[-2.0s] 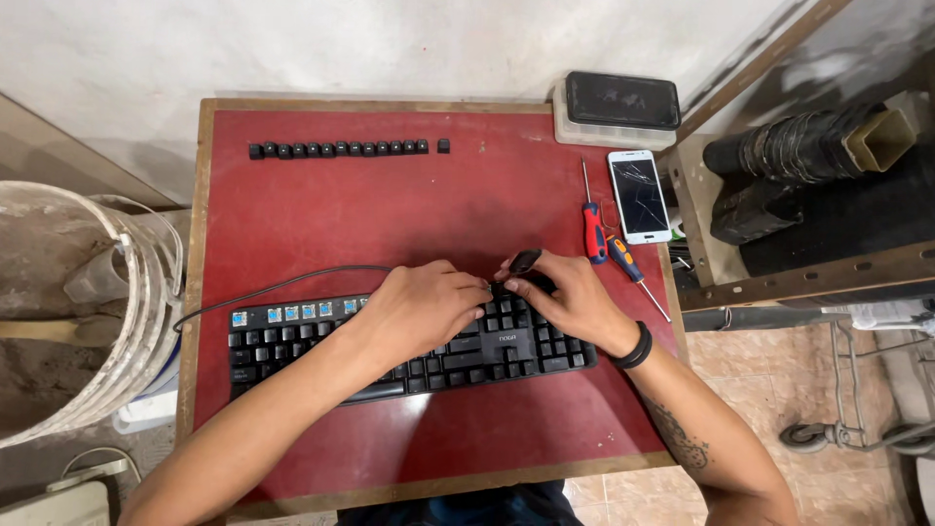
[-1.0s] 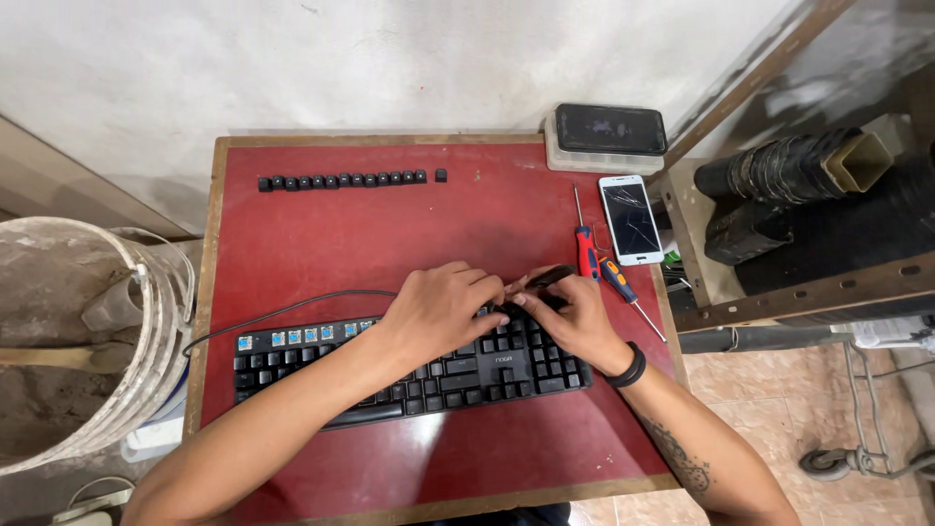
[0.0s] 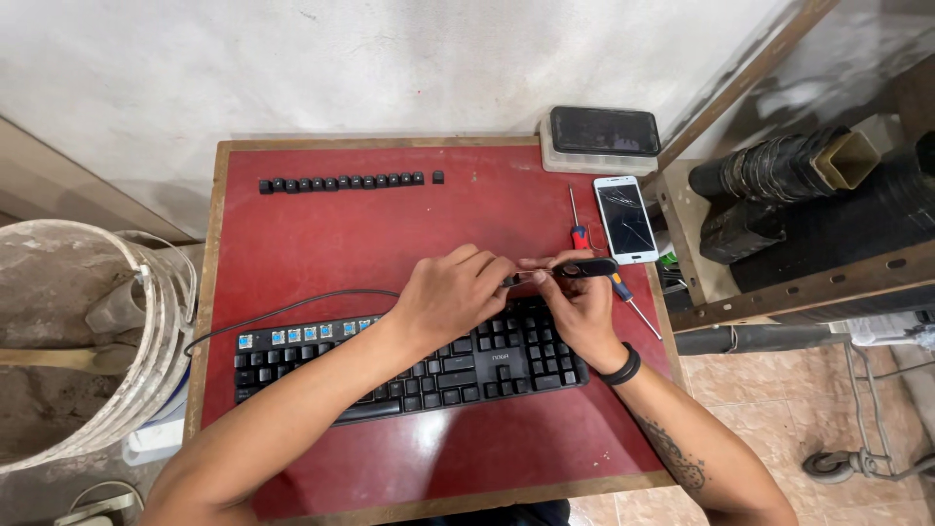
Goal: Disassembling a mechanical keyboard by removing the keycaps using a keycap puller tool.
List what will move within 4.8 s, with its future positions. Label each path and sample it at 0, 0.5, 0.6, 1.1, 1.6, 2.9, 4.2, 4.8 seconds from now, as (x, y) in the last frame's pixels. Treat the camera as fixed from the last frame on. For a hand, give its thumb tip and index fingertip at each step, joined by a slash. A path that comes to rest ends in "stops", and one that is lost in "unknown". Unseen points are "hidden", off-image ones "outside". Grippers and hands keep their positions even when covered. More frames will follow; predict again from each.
black keycap: (513, 279) (515, 276) (517, 275) (515, 274) (513, 274) (463, 231) (455, 177) (458, 177)
blue keyboard switch: hidden (489, 285) (484, 296) hidden hidden (496, 312) stops
left hand: (502, 286)/(499, 273) (485, 290)/(490, 277) (483, 305)/(483, 293) (495, 310)/(481, 316) (493, 308)/(486, 297) (456, 238)/(453, 229) (446, 186)/(438, 173) (441, 188)/(433, 174)

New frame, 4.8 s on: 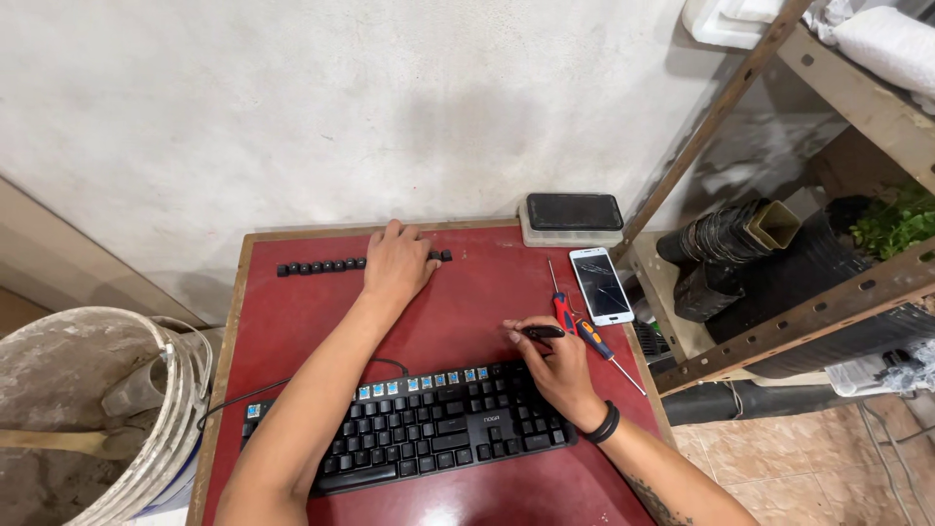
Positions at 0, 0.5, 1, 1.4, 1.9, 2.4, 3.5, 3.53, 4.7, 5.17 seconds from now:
black-handled wire keycap puller: (538, 332) (534, 329) (534, 330) (533, 326) (514, 340) (503, 367) (551, 324) (552, 323) (566, 315) (569, 313)
black keycap: (495, 370) (495, 370) (495, 370) (495, 370) (495, 370) (495, 370) hidden hidden (513, 335) (515, 332)
left hand: (432, 265)/(424, 254) (435, 265)/(429, 251) (439, 263)/(438, 252) (442, 272)/(438, 251) (472, 386)/(468, 379) (472, 394)/(468, 392) (492, 349)/(492, 343) (492, 349)/(493, 342) (485, 368)/(486, 362) (482, 375)/(492, 377)
right hand: (514, 333)/(517, 329) (512, 333)/(512, 328) (512, 335)/(512, 330) (514, 335)/(512, 327) (500, 353)/(494, 341) (495, 365)/(487, 365) (522, 333)/(526, 327) (523, 332)/(527, 327) (540, 322)/(542, 317) (540, 320)/(545, 315)

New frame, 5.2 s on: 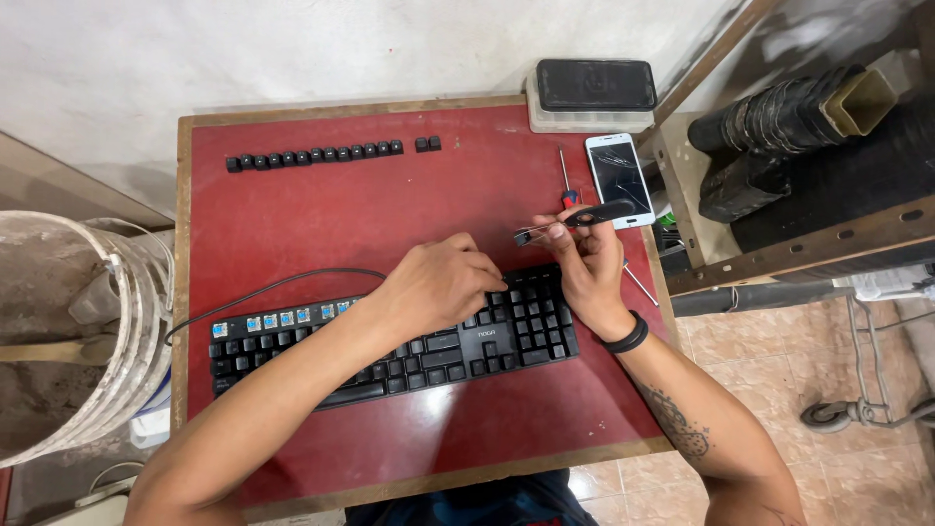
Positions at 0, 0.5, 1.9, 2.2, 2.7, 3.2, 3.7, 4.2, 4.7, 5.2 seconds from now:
black-handled wire keycap puller: (587, 216) (586, 217) (575, 224) (556, 239) (556, 236) (563, 227) (564, 224) (567, 225) (566, 224) (554, 225)
black keycap: (522, 237) (521, 238) (516, 239) (509, 247) (513, 246) (463, 210) (445, 189) (452, 144) (451, 142) (443, 146)
left hand: (483, 286)/(494, 288) (489, 285)/(482, 280) (491, 285)/(486, 249) (498, 257)/(500, 231) (505, 258)/(501, 239) (457, 220)/(452, 211) (438, 198)/(432, 193) (450, 149)/(440, 150) (447, 150)/(439, 145) (444, 261)/(444, 246)
right hand: (553, 225)/(558, 218) (552, 224)/(555, 219) (546, 229)/(553, 222) (523, 238)/(535, 236) (530, 235)/(536, 232) (534, 231)/(538, 231) (535, 231)/(540, 225) (538, 229)/(544, 227) (536, 232)/(541, 227) (526, 243)/(523, 224)

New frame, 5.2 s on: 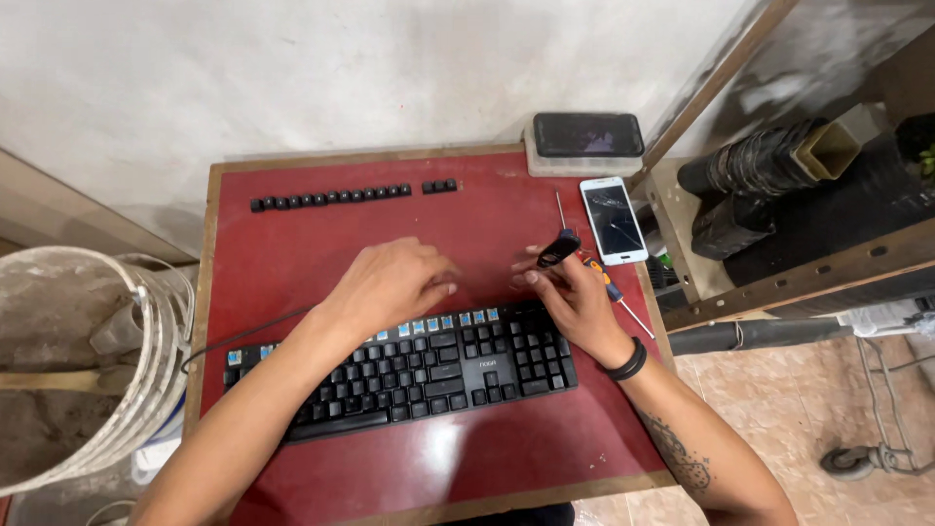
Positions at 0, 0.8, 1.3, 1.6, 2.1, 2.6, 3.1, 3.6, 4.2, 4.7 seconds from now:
black-handled wire keycap puller: (552, 254) (485, 316) (494, 326) (517, 304) (532, 289) (543, 277) (545, 272) (545, 272) (532, 287) (521, 296)
black keycap: (467, 333) (467, 333) (469, 330) (470, 329) (478, 322) (490, 312) (489, 306) (488, 306) (479, 312) (485, 305)
blue keyboard switch: hidden hidden hidden hidden hidden (461, 320) (464, 333) hidden hidden (466, 339)
left hand: (450, 288)/(449, 274) (444, 354)/(445, 351) (446, 354)/(445, 353) (453, 347)/(454, 332) (470, 337)/(469, 323) (458, 333)/(463, 316) (464, 335)/(463, 326) (471, 332)/(462, 332) (467, 333)/(457, 315) (478, 320)/(476, 289)
right hand: (526, 271)/(523, 253) (469, 327)/(468, 316) (477, 326)/(473, 323) (484, 321)/(490, 311) (495, 310)/(502, 301) (515, 296)/(518, 285) (512, 293)/(517, 282) (512, 292)/(516, 284) (499, 299)/(508, 292) (494, 301)/(500, 297)

